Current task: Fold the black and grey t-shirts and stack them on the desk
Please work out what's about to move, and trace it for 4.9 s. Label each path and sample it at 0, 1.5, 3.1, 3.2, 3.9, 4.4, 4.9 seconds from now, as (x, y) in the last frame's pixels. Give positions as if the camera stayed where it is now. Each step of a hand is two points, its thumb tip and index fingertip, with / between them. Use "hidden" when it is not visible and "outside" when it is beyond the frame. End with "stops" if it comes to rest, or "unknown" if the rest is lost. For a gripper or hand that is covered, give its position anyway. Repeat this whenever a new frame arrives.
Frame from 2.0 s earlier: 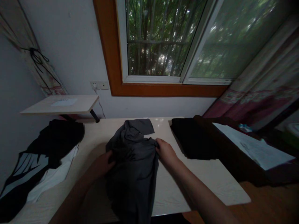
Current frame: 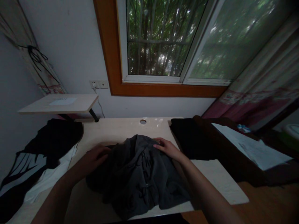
dark grey printed t-shirt: (138, 174) (140, 165) (138, 155) (138, 155) (136, 146) (136, 136) (137, 140)
left hand: (107, 156)/(111, 153) (110, 139)/(112, 137) (102, 155)/(104, 157) (104, 163)/(107, 164) (124, 160)/(127, 143) (124, 141)/(126, 133) (115, 134)/(115, 132)
right hand: (155, 146)/(154, 141) (170, 131)/(171, 131) (176, 163)/(176, 167) (175, 168)/(168, 166) (149, 152)/(145, 147) (150, 141)/(146, 138) (156, 147)/(152, 144)

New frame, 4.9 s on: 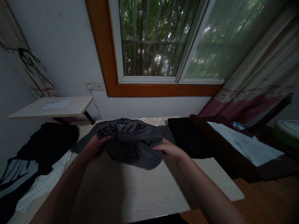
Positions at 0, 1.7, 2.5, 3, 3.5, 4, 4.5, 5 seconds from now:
dark grey printed t-shirt: (132, 142) (126, 147) (127, 150) (126, 152) (131, 171) (130, 171) (129, 173) (128, 174)
left hand: (110, 137)/(110, 135) (80, 141)/(79, 140) (105, 154)/(109, 144) (97, 166)/(104, 159) (79, 208)/(96, 188) (103, 154)/(108, 144) (91, 161)/(99, 155) (82, 156)/(88, 153)
right hand: (151, 148)/(147, 145) (171, 129)/(169, 128) (143, 167)/(138, 154) (156, 166)/(152, 164) (175, 161)/(168, 163) (151, 158)/(147, 151) (160, 170)/(157, 170) (157, 137)/(154, 138)

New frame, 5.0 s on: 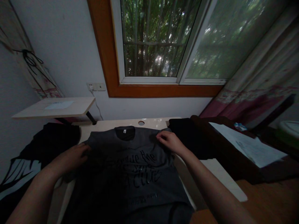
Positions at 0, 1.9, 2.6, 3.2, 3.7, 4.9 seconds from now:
left hand: (84, 156)/(91, 153) (113, 133)/(113, 128) (117, 133)/(118, 128) (116, 133)/(118, 129) (116, 142)/(118, 139) (109, 134)/(110, 131)
right hand: (159, 138)/(156, 139) (166, 135)/(166, 133) (179, 116)/(179, 117) (176, 131)/(177, 130) (177, 137)/(176, 138) (144, 134)/(141, 133)

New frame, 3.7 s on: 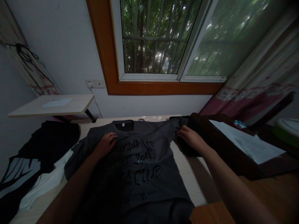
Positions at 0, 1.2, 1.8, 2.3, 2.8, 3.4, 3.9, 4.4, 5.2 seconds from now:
left hand: (116, 140)/(118, 137) (108, 133)/(110, 129) (112, 128)/(111, 123) (112, 128)/(112, 123) (114, 128)/(114, 123) (124, 137)/(124, 130) (109, 144)/(111, 138) (113, 145)/(114, 138) (120, 149)/(121, 142)
right hand: (178, 135)/(176, 136) (144, 132)/(142, 131) (142, 126)/(142, 121) (151, 123)/(149, 120) (151, 122)/(151, 118) (140, 140)/(140, 132) (154, 136)/(153, 130) (162, 135)/(162, 131) (166, 136)/(166, 137)

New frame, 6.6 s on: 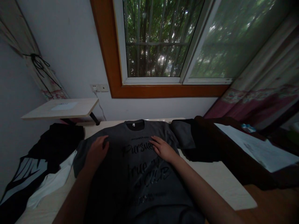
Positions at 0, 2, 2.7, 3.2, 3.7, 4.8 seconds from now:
dark grey printed t-shirt: (136, 172) (131, 171) (131, 168) (131, 166) stops
left hand: (107, 142)/(107, 137) (59, 133)/(53, 126) (107, 131)/(108, 130) (107, 127)/(107, 127) (107, 123)/(107, 123) (109, 127)/(107, 124)
right hand: (154, 147)/(149, 142) (147, 152)/(144, 145) (150, 132)/(148, 131) (156, 124)/(155, 123) (156, 124)/(157, 123) (154, 125)/(155, 123)

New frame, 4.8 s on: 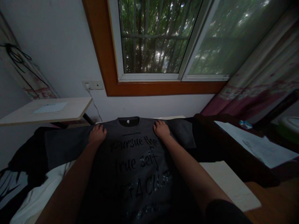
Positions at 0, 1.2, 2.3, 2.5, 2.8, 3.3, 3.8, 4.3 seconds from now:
dark grey printed t-shirt: (133, 169) (136, 172) (134, 178) (134, 178) (135, 176) (132, 173) stops
left hand: (105, 129)/(103, 125) (123, 166)/(126, 160) (111, 170)/(115, 172) (115, 164)/(117, 164) (114, 140)/(116, 136) (113, 131)/(110, 125) (111, 134)/(109, 128) (107, 141)/(105, 134)
right hand: (155, 126)/(155, 123) (169, 138)/(167, 136) (159, 169)/(158, 170) (158, 158)/(157, 160) (146, 138)/(144, 134) (139, 129)/(141, 123) (148, 134)/(149, 127) (176, 133)/(176, 127)

